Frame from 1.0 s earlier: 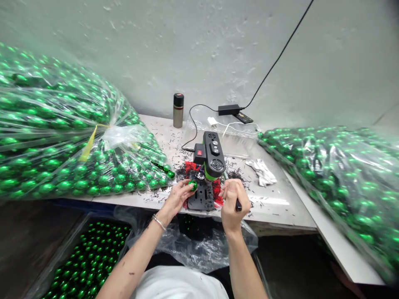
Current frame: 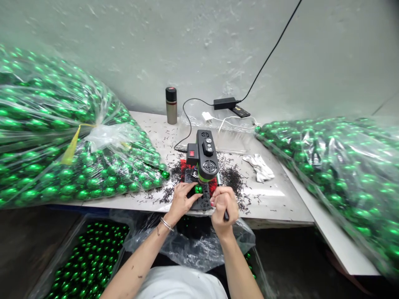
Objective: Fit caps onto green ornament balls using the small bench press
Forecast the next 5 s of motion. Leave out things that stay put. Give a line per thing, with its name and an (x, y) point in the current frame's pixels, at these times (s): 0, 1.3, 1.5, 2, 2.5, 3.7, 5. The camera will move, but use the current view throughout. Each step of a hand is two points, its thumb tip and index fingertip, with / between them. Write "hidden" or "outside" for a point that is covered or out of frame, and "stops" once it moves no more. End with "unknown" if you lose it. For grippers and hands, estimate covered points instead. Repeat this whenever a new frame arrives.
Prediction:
black press lever handle: (226, 213) (229, 210) (228, 211) (227, 212) (227, 212) (235, 206) (225, 213)
green ornament ball: (166, 175) (164, 174) (166, 173) (189, 188) (197, 190) (189, 201) (196, 205)
green ornament ball: hidden hidden hidden (162, 171) (162, 171) (162, 171) (193, 185)
left hand: (201, 194)/(200, 185) (169, 177)/(170, 172) (170, 176)/(171, 170) (195, 190)/(193, 183) (198, 193)/(198, 185) (196, 207)/(193, 191) (196, 188)/(193, 182)
right hand: (220, 197)/(213, 206) (223, 191)/(216, 202) (223, 193)/(216, 205) (221, 193)/(214, 205) (220, 194)/(214, 206) (226, 186)/(219, 200) (220, 196)/(213, 207)

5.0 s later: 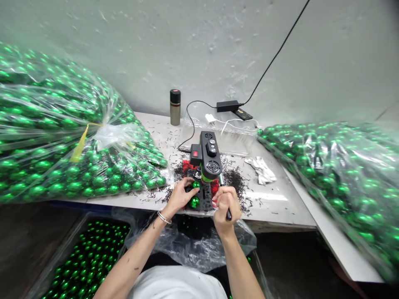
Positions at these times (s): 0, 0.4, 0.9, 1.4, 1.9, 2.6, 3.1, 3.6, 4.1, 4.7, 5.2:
green ornament ball: hidden hidden hidden hidden hidden hidden (164, 161) (171, 169) (195, 188) (200, 190) (201, 190)
left hand: (198, 189)/(195, 182) (199, 191)/(197, 181) (200, 195)/(200, 186) (201, 195)/(200, 186) (202, 194)/(200, 186) (166, 185)/(172, 177) (165, 167)/(167, 162) (171, 168)/(173, 164) (198, 192)/(199, 184) (203, 192)/(201, 187) (204, 193)/(200, 186)
right hand: (223, 196)/(216, 207) (223, 196)/(215, 207) (222, 197)/(216, 208) (219, 204)/(212, 209) (218, 204)/(212, 210) (224, 196)/(218, 209) (222, 198)/(216, 210) (221, 199)/(216, 209) (221, 199)/(214, 208) (220, 200)/(215, 209) (220, 205)/(212, 210)

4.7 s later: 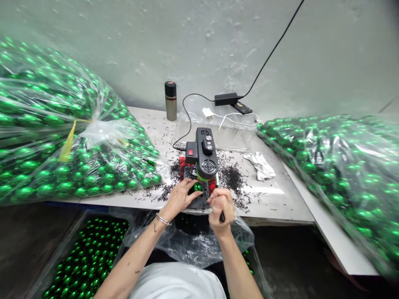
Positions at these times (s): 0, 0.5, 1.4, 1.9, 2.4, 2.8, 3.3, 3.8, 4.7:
black press lever handle: (222, 215) (219, 216) (227, 213) (225, 212) (224, 213) (229, 210) (226, 213) (219, 215) (226, 213)
green ornament ball: (198, 188) (198, 187) (193, 212) hidden hidden hidden hidden hidden hidden
green ornament ball: hidden hidden hidden hidden (170, 173) (192, 183) (197, 187) (197, 187) (185, 224)
left hand: (200, 190)/(199, 184) (201, 191)/(197, 184) (178, 211)/(188, 196) (156, 162)/(157, 160) (170, 171)/(171, 170) (196, 186)/(195, 178) (200, 190)/(199, 182) (200, 191)/(199, 182) (191, 223)/(188, 201)
right hand: (216, 200)/(211, 209) (217, 204)/(209, 209) (222, 195)/(215, 207) (221, 196)/(213, 206) (219, 197)/(211, 207) (221, 193)/(214, 200) (220, 195)/(212, 206) (216, 203)/(209, 207) (222, 195)/(214, 205)

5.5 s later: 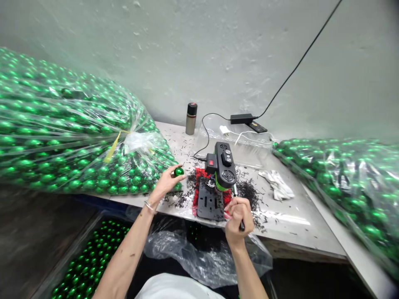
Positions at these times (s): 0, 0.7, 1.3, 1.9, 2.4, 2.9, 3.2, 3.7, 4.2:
green ornament ball: (179, 173) (208, 196) (212, 199) (213, 198) (202, 245) hidden hidden hidden hidden
green ornament ball: hidden hidden hidden hidden hidden hidden (177, 166) (181, 173) (198, 193)
green ornament ball: hidden hidden hidden hidden hidden hidden hidden (173, 182) (190, 201)
left hand: (186, 175)/(183, 166) (211, 199)/(209, 191) (216, 203)/(213, 195) (216, 203)/(214, 194) (204, 222)/(203, 205) (179, 167)/(178, 164) (181, 167)/(178, 166) (180, 170)/(181, 167) (201, 189)/(200, 187)
right hand: (238, 207)/(229, 217) (241, 201)/(233, 212) (234, 211)/(227, 218) (231, 213)/(224, 219) (239, 205)/(232, 216) (238, 205)/(230, 216) stops

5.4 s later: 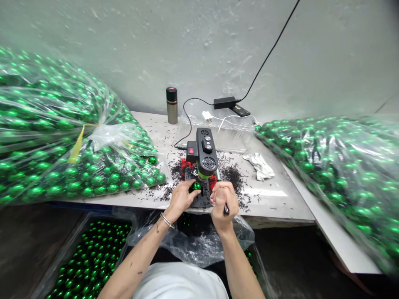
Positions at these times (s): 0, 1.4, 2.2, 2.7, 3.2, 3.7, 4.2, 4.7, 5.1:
black press lever handle: (226, 208) (220, 212) (225, 209) (224, 210) (224, 210) (219, 212) (213, 211) (231, 200) (227, 205)
green ornament ball: hidden hidden (178, 221) (188, 191) (197, 187) (198, 187) (198, 187) (191, 196) (182, 228)
left hand: (199, 190)/(199, 182) (202, 191)/(199, 182) (184, 225)/(184, 213) (193, 190)/(191, 185) (200, 190)/(198, 182) (201, 192)/(200, 183) (201, 190)/(200, 183) (194, 201)/(193, 191) (182, 214)/(183, 206)
right hand: (219, 191)/(213, 201) (217, 197)/(211, 206) (221, 192)/(213, 204) (219, 193)/(211, 203) (219, 194)/(211, 203) (216, 200)/(210, 206) (212, 201)/(206, 206) (224, 181)/(217, 195) (221, 186)/(214, 198)

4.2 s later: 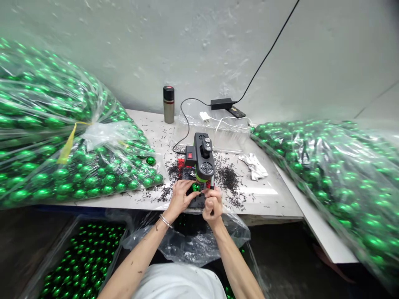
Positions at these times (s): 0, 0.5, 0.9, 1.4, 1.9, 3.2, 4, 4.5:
black press lever handle: (212, 211) (231, 201) (227, 206) (227, 206) (227, 208) (224, 210) (218, 213) (230, 206)
green ornament ball: (196, 187) (189, 196) (181, 229) hidden hidden hidden hidden hidden
green ornament ball: (151, 161) (151, 161) (151, 161) (150, 158) (160, 172) (196, 187) (196, 188) (192, 195)
left hand: (199, 191)/(197, 184) (193, 201)/(191, 192) (181, 215)/(182, 207) (154, 163)/(155, 160) (161, 170)/(161, 165) (199, 191)/(198, 182) (200, 193)/(198, 184) (193, 199)/(194, 188)
right hand: (212, 202)/(205, 206) (225, 182)/(218, 196) (222, 187)/(214, 199) (221, 189)/(213, 200) (220, 190)/(213, 202) (218, 193)/(212, 204) (217, 202)/(209, 207) (222, 190)/(215, 200)

